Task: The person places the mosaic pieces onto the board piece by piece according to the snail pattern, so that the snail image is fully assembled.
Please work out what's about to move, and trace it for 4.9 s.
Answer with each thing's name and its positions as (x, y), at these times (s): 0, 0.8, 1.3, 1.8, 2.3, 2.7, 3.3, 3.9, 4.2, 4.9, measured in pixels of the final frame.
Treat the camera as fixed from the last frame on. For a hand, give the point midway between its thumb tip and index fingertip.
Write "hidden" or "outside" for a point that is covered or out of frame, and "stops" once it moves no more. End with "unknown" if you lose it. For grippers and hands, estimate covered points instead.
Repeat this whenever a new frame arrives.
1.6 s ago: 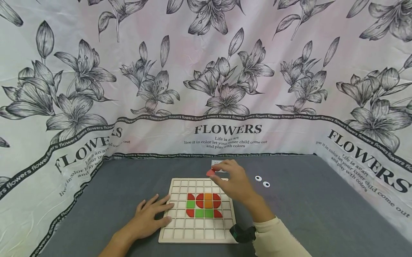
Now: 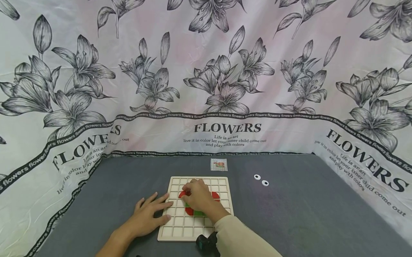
white round eye piece: (265, 183) (265, 183) (265, 183) (265, 183) (265, 183) (265, 183) (265, 183) (263, 184) (262, 185) (257, 173)
right hand: (185, 192) (185, 193) (193, 177) (221, 162) (253, 159) (263, 165) (265, 178) (263, 181) (263, 181) (258, 170)

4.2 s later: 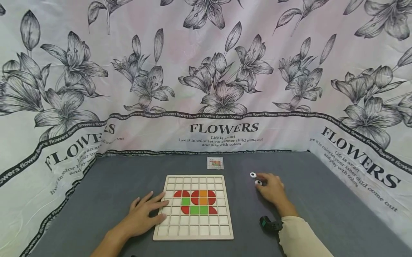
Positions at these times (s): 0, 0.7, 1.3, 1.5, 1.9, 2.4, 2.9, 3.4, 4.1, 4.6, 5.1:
white round eye piece: (258, 183) (252, 171) (231, 163) (221, 163) (203, 166) (189, 175) (187, 182) (187, 184) stops
right hand: (259, 178) (254, 169) (232, 161) (222, 162) (204, 165) (190, 173) (189, 181) (188, 182) (195, 167) (215, 157) (244, 151)

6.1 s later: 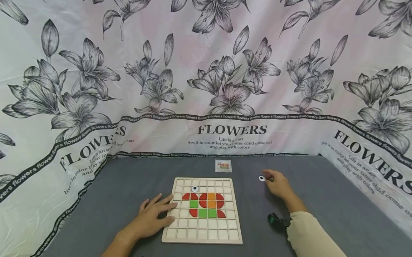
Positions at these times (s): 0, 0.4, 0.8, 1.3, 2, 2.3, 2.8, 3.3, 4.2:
white round eye piece: (262, 178) (259, 179) (260, 180) (256, 175) (233, 166) (220, 166) (199, 169) (188, 178) hidden
right hand: (267, 176) (263, 177) (261, 180) (258, 175) (236, 166) (223, 166) (202, 170) (191, 177) unknown

